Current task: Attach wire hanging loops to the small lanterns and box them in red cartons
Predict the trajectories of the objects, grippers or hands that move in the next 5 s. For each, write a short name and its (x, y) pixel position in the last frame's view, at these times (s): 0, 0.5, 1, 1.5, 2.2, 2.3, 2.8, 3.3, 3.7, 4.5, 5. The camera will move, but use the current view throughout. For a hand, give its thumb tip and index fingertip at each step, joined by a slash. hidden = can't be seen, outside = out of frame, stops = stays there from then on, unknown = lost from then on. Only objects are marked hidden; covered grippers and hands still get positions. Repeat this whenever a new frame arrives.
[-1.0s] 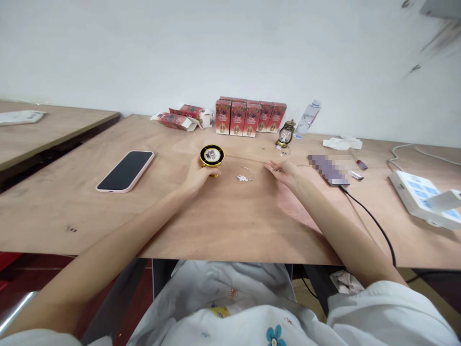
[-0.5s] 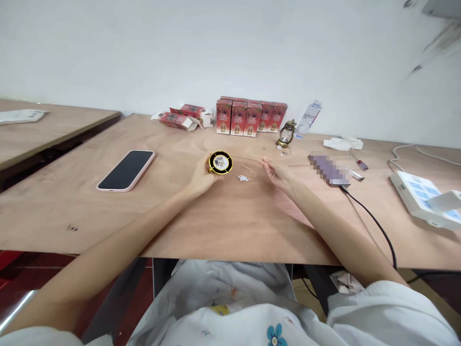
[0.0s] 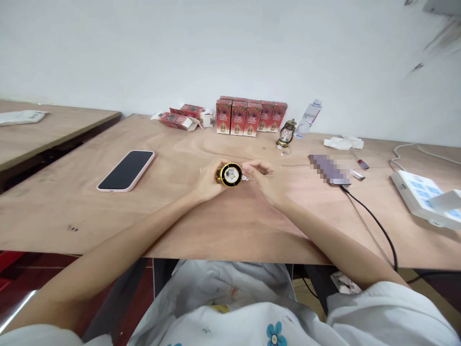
small gold lantern: (225, 171) (232, 179) (233, 176) (232, 176) (232, 176) (232, 176) (232, 178) (227, 172) (221, 165) (228, 173) (229, 175)
white battery cover: (244, 178) hidden hidden hidden hidden hidden hidden hidden (243, 177) (232, 174) (233, 176)
silver button battery: (243, 166) (237, 177) (236, 175) hidden hidden hidden hidden hidden hidden hidden hidden
silver button battery: hidden hidden hidden (281, 157) (249, 160) (246, 162) (237, 175) (230, 171) (224, 164) hidden hidden
right hand: (244, 165)/(243, 169) (238, 174)/(236, 180) (253, 161)/(253, 166) (281, 166)/(283, 155) (248, 161)/(250, 158) (245, 164)/(247, 162) (240, 173)/(237, 175) (238, 182)/(231, 167) (242, 179)/(241, 172) (239, 184)/(232, 184) (238, 182)/(230, 182)

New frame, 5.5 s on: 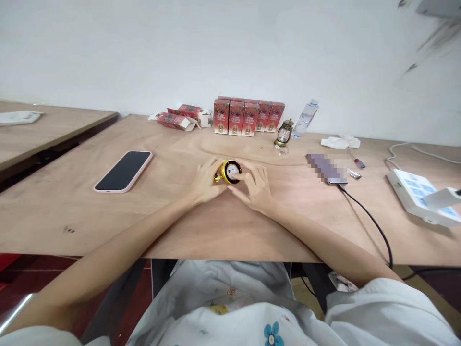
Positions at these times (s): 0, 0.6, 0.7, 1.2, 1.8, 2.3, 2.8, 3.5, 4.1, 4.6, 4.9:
small gold lantern: (228, 173) (225, 178) (225, 178) (222, 171) (222, 173) (226, 179) (226, 180) (208, 158) (209, 163) stops
wire hanging loop: (250, 175) (250, 175) (250, 175) (250, 175) (250, 175) (250, 175) (250, 175) (250, 175) (237, 179) (230, 181) (230, 182)
white battery cover: (233, 173) (234, 178) (234, 178) (227, 171) (228, 172) (233, 180) (234, 181) (207, 148) hidden hidden hidden
left hand: (230, 184)/(231, 167) (228, 186)/(230, 171) (228, 185)/(229, 170) (221, 179)/(223, 167) (219, 180)/(223, 168) (221, 184)/(228, 172) (224, 186)/(230, 173) (222, 165)/(210, 142) (210, 160)/(202, 154) stops
right hand: (230, 186)/(231, 177) (231, 188)/(231, 179) (231, 187)/(231, 178) (247, 177)/(245, 178) (245, 177)/(247, 180) (242, 175)/(240, 179) (240, 176)/(238, 181) (239, 179)/(243, 174) (243, 180)/(244, 181) (237, 183)/(237, 187) (234, 184)/(236, 190)

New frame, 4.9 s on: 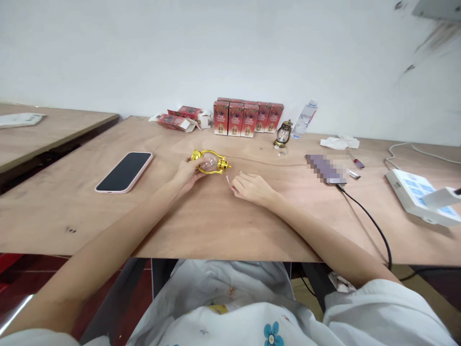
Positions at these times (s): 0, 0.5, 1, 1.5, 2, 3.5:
small gold lantern: (210, 162) (216, 164) (216, 164) (217, 163) (217, 163) (221, 167)
wire hanging loop: (229, 182) (242, 167) (243, 168) (243, 169) (244, 170) (243, 173)
left hand: (210, 161)/(203, 155) (214, 162)/(214, 158) (213, 161)/(215, 158) (213, 158)/(217, 156) (214, 157)/(217, 155) (225, 168)/(213, 158)
right hand: (234, 184)/(236, 190) (243, 164)/(245, 167) (245, 165)/(247, 168) (245, 164)/(247, 168) (247, 164)/(249, 168) (242, 164)/(246, 171)

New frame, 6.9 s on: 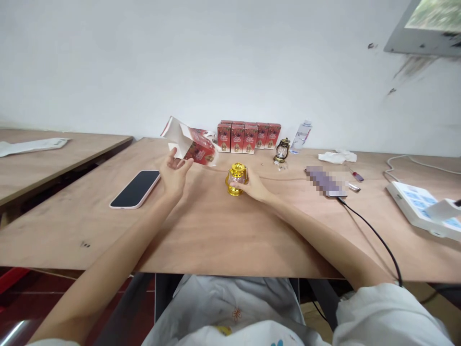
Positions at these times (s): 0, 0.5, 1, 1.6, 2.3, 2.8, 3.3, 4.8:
small gold lantern: (237, 180) (254, 175) stops
red lantern carton: (193, 145) (204, 159) (217, 176) (222, 183) (226, 188) (228, 183) (231, 187) (223, 189)
right hand: (231, 183)/(236, 165) (250, 179)/(267, 159) (236, 193)/(243, 177) (244, 185)/(250, 175) (235, 202)/(234, 201) (241, 195)/(240, 201) (245, 196)/(248, 204) (235, 197)/(236, 196)

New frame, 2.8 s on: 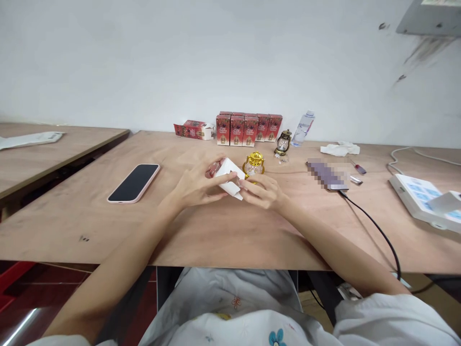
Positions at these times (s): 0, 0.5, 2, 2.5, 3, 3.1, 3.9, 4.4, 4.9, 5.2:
red lantern carton: (225, 176) (227, 179) (219, 181) (216, 182) (216, 183) (217, 183) (227, 174) (228, 177) (221, 169) (221, 169)
left hand: (225, 193)/(235, 176) (224, 192)/(225, 188) (222, 191)/(231, 179) (219, 189)/(225, 185) (222, 195)/(227, 186) (223, 196)/(225, 189) (227, 185)/(215, 153) (229, 188)/(220, 159) (220, 175)/(201, 158) (220, 175)/(202, 156)
right hand: (239, 188)/(238, 194) (243, 189)/(246, 197) (233, 191)/(234, 190) (228, 193)/(232, 185) (226, 195)/(236, 187) (226, 195)/(235, 188) (221, 211)/(219, 191) (229, 194)/(228, 171) (253, 169)/(260, 147) (255, 168)/(264, 149)

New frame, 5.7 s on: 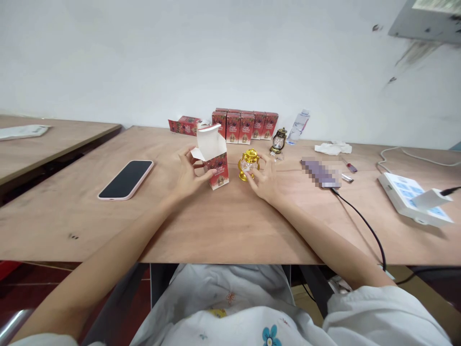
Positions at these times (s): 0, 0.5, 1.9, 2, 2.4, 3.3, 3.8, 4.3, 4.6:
small gold lantern: (249, 166) (247, 167) (219, 147) (220, 147) (217, 151) (228, 169) (230, 169) hidden hidden
red lantern carton: (216, 167) (221, 168) (223, 176) (224, 177) (224, 176) (231, 179) stops
left hand: (215, 171)/(197, 149) (220, 177)/(203, 147) (224, 180)/(207, 157) (224, 180)/(207, 157) (225, 181)/(207, 157) (227, 188)/(225, 158) (228, 189)/(226, 164) (229, 187)/(229, 159) (227, 183)/(213, 156)
right hand: (246, 173)/(246, 174) (246, 169)/(254, 150) (218, 158)/(223, 133) (218, 159)/(220, 136) (221, 163)/(214, 140) (240, 147)/(233, 149) (233, 150)/(224, 143) (230, 162)/(223, 147) (233, 164)/(223, 162)

